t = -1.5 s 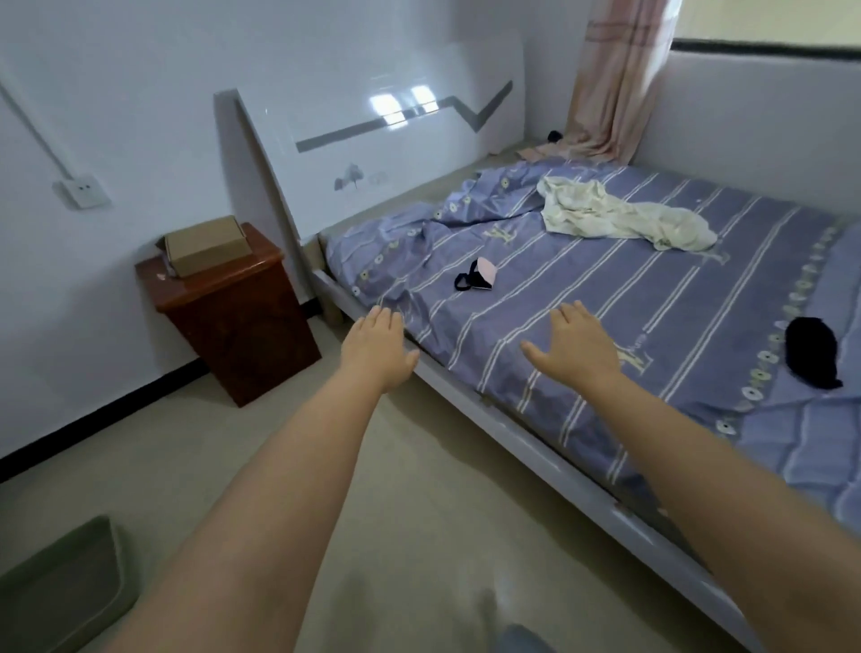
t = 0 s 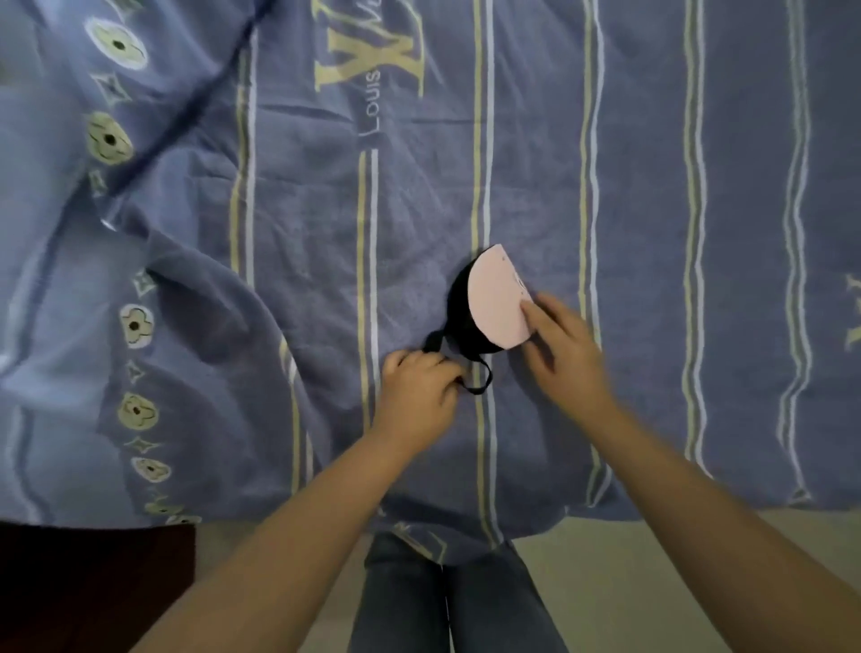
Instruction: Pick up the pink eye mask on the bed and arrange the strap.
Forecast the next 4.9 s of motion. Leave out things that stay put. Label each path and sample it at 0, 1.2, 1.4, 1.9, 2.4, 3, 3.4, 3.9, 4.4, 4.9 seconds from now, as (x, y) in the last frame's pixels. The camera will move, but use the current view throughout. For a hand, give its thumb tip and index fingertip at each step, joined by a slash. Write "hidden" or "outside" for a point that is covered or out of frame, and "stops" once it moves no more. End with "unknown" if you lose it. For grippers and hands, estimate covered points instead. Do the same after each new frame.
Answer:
pink eye mask: (491, 302) (634, 51) hidden hidden hidden hidden hidden hidden hidden hidden
left hand: (447, 392)/(457, 386) (483, 17)/outside unknown
right hand: (527, 343)/(524, 309) (633, 135)/(628, 167) unknown

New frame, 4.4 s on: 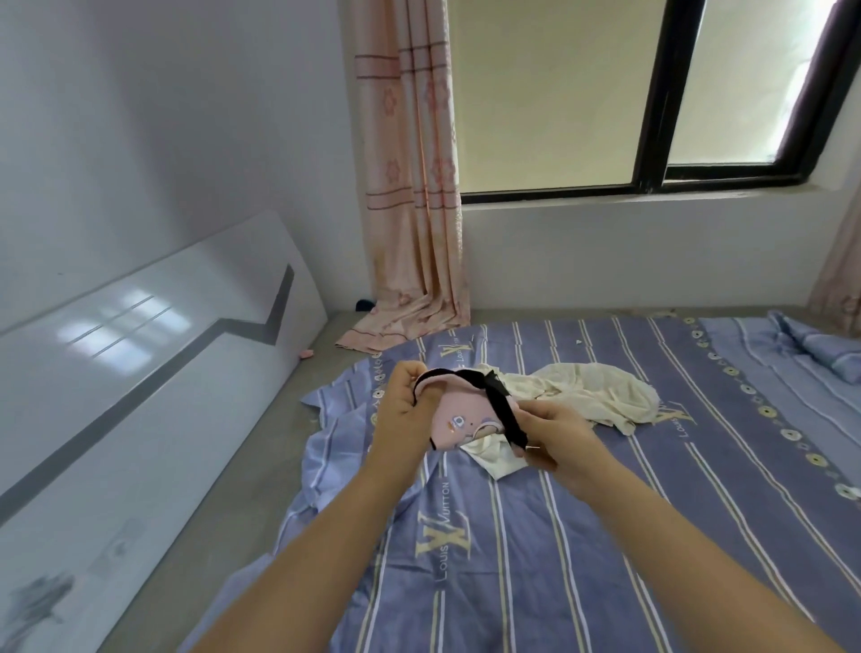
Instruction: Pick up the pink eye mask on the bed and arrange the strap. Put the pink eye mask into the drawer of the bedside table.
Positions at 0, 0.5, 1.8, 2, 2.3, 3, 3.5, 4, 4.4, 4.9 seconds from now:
pink eye mask: (464, 411) (487, 420) (306, 527) outside hidden hidden hidden hidden hidden hidden
left hand: (433, 379)/(438, 382) (478, 401)/(484, 400) (308, 500)/(309, 514) outside unknown
right hand: (500, 405)/(500, 428) (502, 408)/(496, 397) (374, 484)/(371, 487) outside outside outside outside outside unknown

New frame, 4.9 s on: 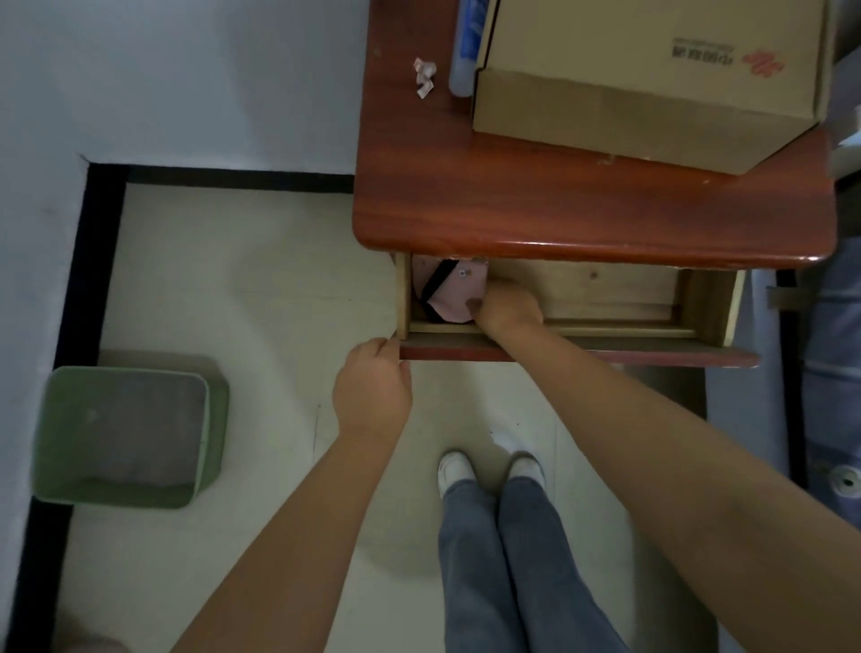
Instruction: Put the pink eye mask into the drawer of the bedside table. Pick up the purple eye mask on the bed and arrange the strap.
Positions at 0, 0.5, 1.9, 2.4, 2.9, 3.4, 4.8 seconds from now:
left hand: (397, 359)/(392, 337) (708, 336)/(740, 232) unknown
right hand: (474, 295)/(483, 308) (788, 406)/(830, 331) unknown

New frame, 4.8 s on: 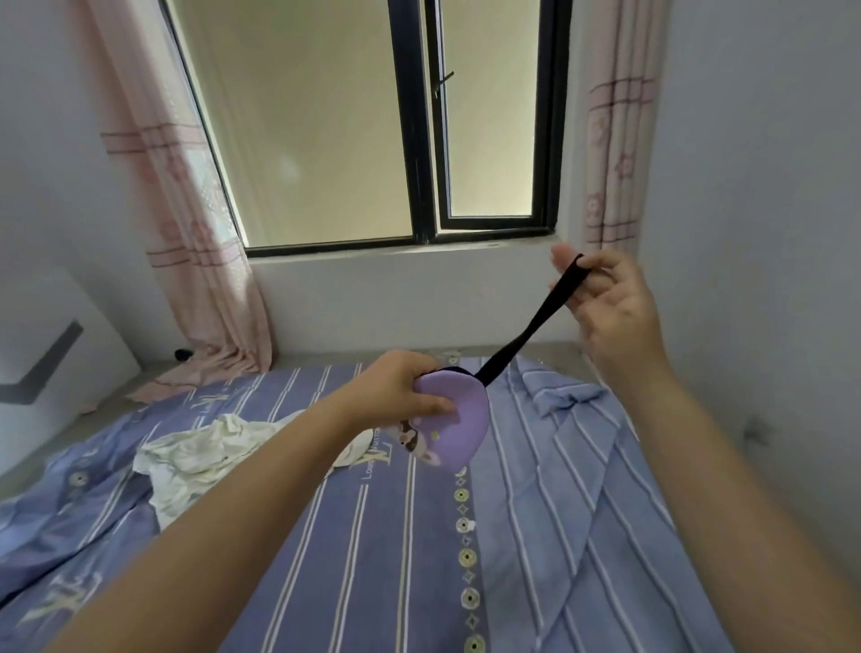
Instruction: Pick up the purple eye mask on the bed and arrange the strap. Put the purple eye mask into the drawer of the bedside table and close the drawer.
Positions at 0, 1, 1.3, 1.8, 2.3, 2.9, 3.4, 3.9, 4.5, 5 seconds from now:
purple eye mask with black back: (449, 417) (464, 389) (463, 393) (487, 421) (491, 439) (492, 458) (271, 616) hidden hidden hidden
left hand: (446, 404)/(446, 397) (446, 377)/(450, 392) (444, 373)/(476, 380) (437, 429)/(437, 406) (456, 403)/(473, 416) (460, 435)/(474, 448) (214, 631)/outside unknown
right hand: (559, 310)/(577, 274) (550, 355)/(548, 371) (500, 398)/(502, 409) (511, 406)/(526, 391) (501, 420)/(504, 406) (503, 424)/(500, 414) (290, 587)/(277, 597) unknown

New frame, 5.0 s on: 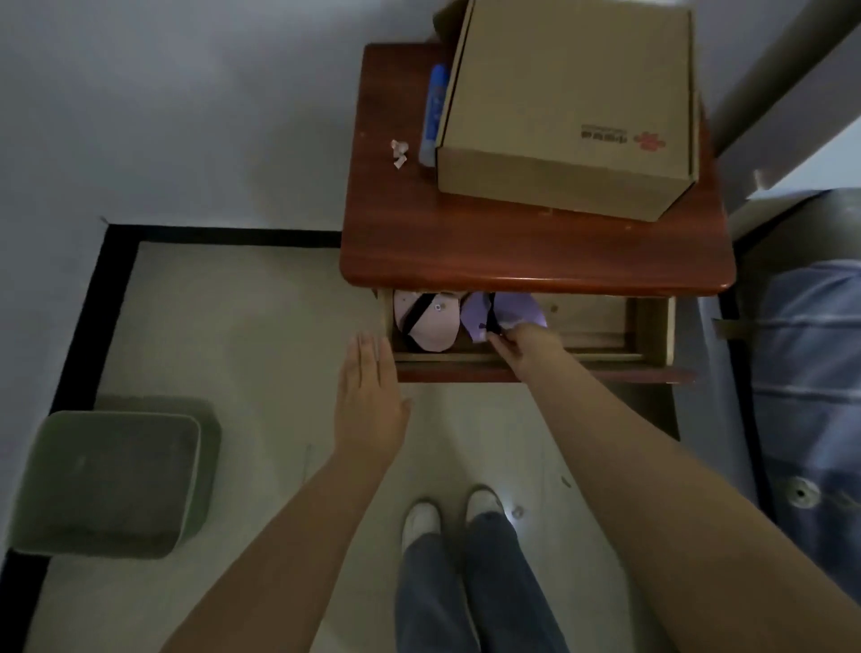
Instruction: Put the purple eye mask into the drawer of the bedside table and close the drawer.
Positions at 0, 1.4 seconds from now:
wooden bedside table drawer: (533, 343) (494, 309)
left hand: (410, 390)/(373, 329) (428, 312)/(411, 252)
right hand: (500, 330)/(499, 324) (556, 306)/(562, 259)

